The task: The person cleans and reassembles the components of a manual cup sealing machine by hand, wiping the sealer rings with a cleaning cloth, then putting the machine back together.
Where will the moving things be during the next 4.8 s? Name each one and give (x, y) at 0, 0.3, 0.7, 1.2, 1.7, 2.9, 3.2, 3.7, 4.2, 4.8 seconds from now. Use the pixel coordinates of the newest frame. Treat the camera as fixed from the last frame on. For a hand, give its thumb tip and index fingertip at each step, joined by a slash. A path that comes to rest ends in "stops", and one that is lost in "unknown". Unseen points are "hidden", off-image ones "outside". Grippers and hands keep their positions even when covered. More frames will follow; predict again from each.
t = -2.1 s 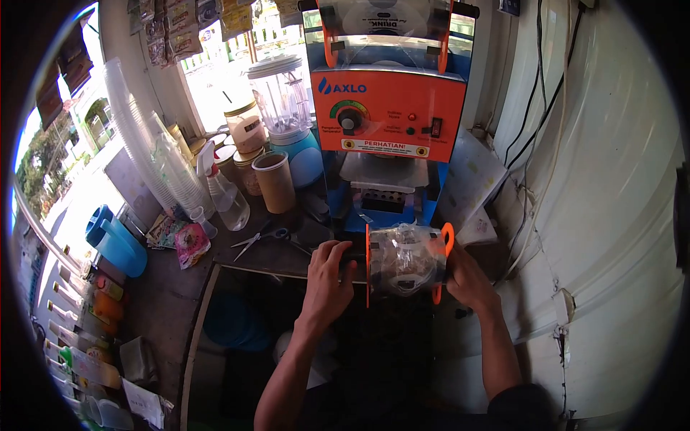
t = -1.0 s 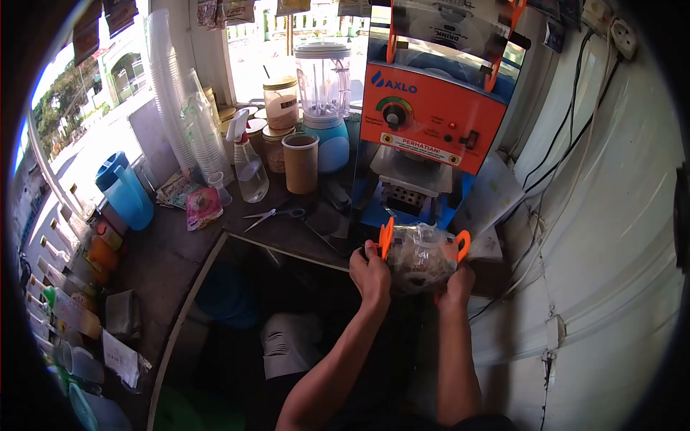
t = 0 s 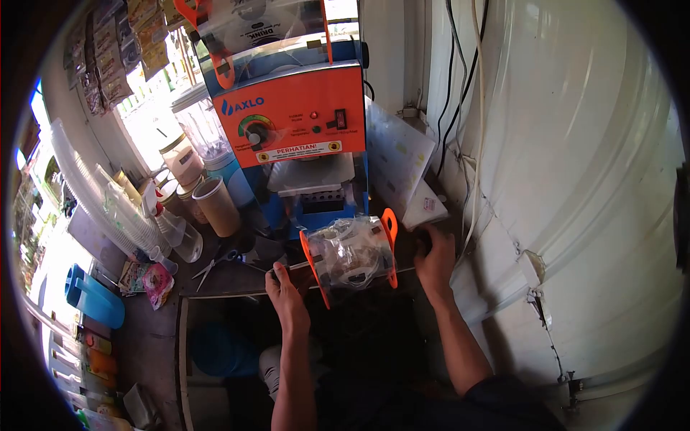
orange three-armed roll holder: (390, 247) (398, 241) (398, 235) (404, 243) (403, 242) (415, 241) stops
metal rod with black end: (293, 267) (293, 268) (292, 268) (288, 268) (289, 269) (286, 270) (272, 274) (250, 288) (144, 344) (143, 342)
left hand: (274, 263)/(286, 268) (272, 264)/(285, 269) (272, 266)/(285, 271) (264, 266)/(277, 269) (265, 267)/(277, 271) (263, 266)/(276, 272) (246, 274)/(260, 279) (216, 289)/(230, 295) (124, 366)/(131, 367) (150, 365)/(136, 361)
right hand: (425, 240)/(425, 226) (422, 240)/(431, 227) (420, 227)/(430, 221) (427, 231)/(440, 218) (432, 248)/(424, 227) (313, 298)/(378, 249) (316, 283)/(373, 238) stops

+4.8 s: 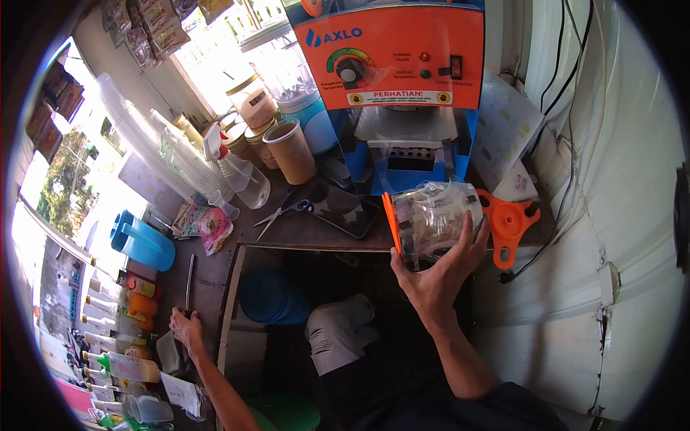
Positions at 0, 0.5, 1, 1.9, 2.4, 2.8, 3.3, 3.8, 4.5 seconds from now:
roll of clear sealing film: (436, 221) (435, 219) (439, 219) (443, 217) (427, 218) (414, 212) stops
orange three-armed roll holder: (391, 223) (388, 212) (383, 223) (207, 276) (209, 280) stops
left hand: (193, 311)/(178, 307) (400, 217)/(392, 201) (378, 212)/(383, 224) (187, 286)/(193, 282) (190, 290)/(193, 287) (204, 293)/(182, 296) (203, 288)/(180, 290) (212, 287)/(191, 286) (226, 317)/(214, 314)
right hand: (399, 249)/(472, 214) (404, 266)/(477, 214) (470, 212)/(466, 208) (492, 217)/(482, 206) (475, 213)/(464, 205) (459, 211)/(449, 204) (473, 219)/(467, 204) (462, 231)/(486, 208) (460, 245)/(488, 222)

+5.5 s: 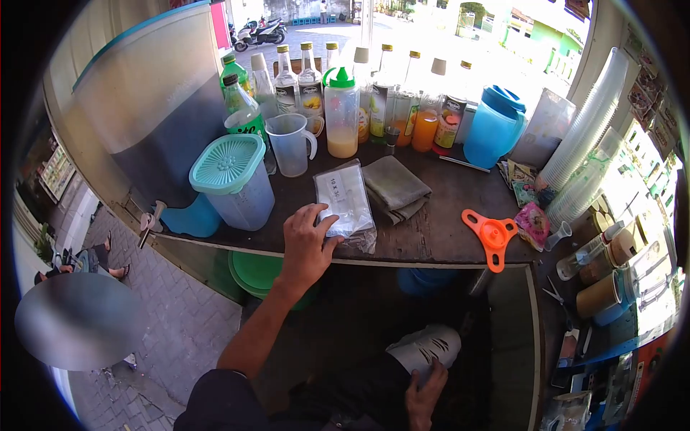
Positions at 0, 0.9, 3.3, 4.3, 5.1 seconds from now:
clear plastic packet with white paper: (345, 205) (323, 200) stops
left hand: (336, 234)/(334, 221) (408, 197)/(416, 183) unknown

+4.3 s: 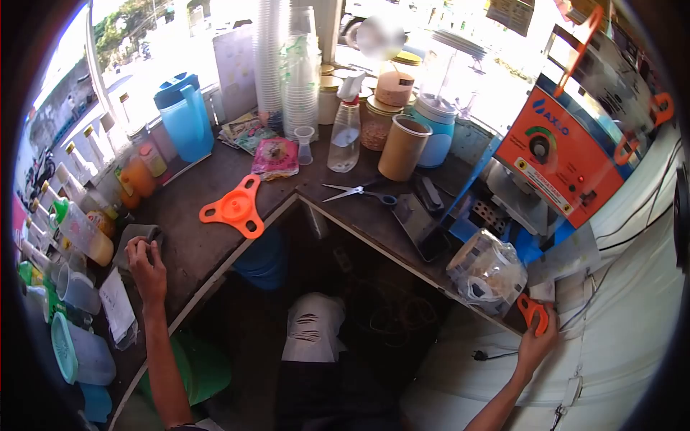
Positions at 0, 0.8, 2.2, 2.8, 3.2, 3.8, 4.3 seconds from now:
clear plastic packet with white paper: (119, 308) (119, 308) (119, 308) (119, 308) (119, 308) (103, 303) (111, 306)
left hand: (153, 246)/(147, 244) (337, 345)/(323, 317) (304, 409)/(273, 375) (317, 389)/(283, 368) (209, 349)/(184, 338) (104, 325)/(99, 325) (132, 268)/(122, 261)
right hand: (540, 315)/(547, 307) (535, 283)/(549, 258) (279, 291)/(276, 290) (322, 294)/(318, 294) (314, 294)/(309, 296) stops

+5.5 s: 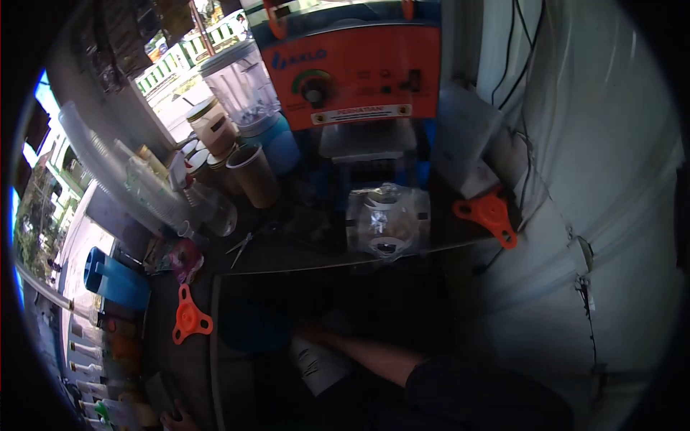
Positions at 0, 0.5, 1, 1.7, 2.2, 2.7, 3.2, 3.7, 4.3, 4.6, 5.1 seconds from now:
roll of clear sealing film: (388, 221) (388, 221) (388, 221) (385, 229) (385, 240) (382, 217) (383, 223) stops
orange three-armed roll holder: (190, 317) (190, 317) (190, 317) (190, 317) (190, 317) (190, 317) (190, 317) (190, 315) (323, 348) (408, 320) (447, 304)
left hand: (175, 402)/(171, 414) (171, 395)/(176, 405) (329, 264)/(321, 242) (346, 240)/(360, 244) (339, 248)/(352, 255) (313, 229)/(348, 209) (302, 243)/(327, 216) (209, 329)/(182, 316) (260, 371)/(291, 349) (399, 369)/(368, 324) (441, 331)/(415, 284)
right hand: (291, 332)/(289, 331) (314, 344)/(303, 336) (420, 247)/(424, 232) (431, 250)/(417, 249) (411, 278)/(412, 254) (412, 218)/(407, 202) (447, 243)/(449, 212) (456, 327)/(475, 292) (320, 383)/(320, 322) (421, 335)/(395, 288) (466, 308)/(444, 274)

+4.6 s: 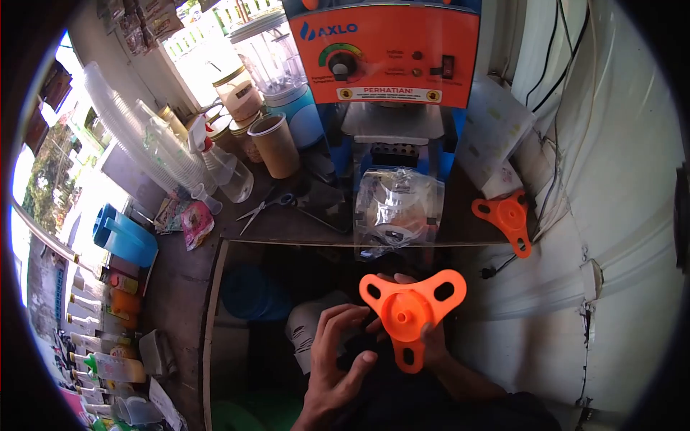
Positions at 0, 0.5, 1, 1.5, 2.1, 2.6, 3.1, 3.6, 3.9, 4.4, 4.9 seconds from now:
roll of clear sealing film: (399, 209) (399, 209) (404, 206) (389, 215) (383, 215) (380, 213) (386, 210) (383, 211) (382, 211) (392, 210) (398, 211)
orange three-armed roll holder: (408, 312) (457, 302) (457, 215) (438, 232) (437, 222) (432, 217) (436, 214) (447, 229) (500, 263) (488, 273) (491, 273)
left hand: (389, 363)/(366, 310) (439, 331)/(421, 277) (348, 188)/(363, 193) (341, 218)/(357, 207) (342, 214)/(353, 204) (337, 216)/(351, 202) (347, 214)/(362, 205) (342, 215)/(354, 202) (350, 223)/(341, 206) (338, 213)/(351, 201) (335, 214)/(343, 193)
right hand: (418, 331)/(400, 278) (468, 312)/(452, 272) (454, 235)/(460, 193) (423, 260)/(446, 211) (433, 245)/(443, 217) (431, 236)/(434, 222) (436, 187)/(424, 178) (462, 203)/(446, 195) (535, 281)/(519, 260) (523, 259)/(520, 254) (539, 259)/(527, 254)

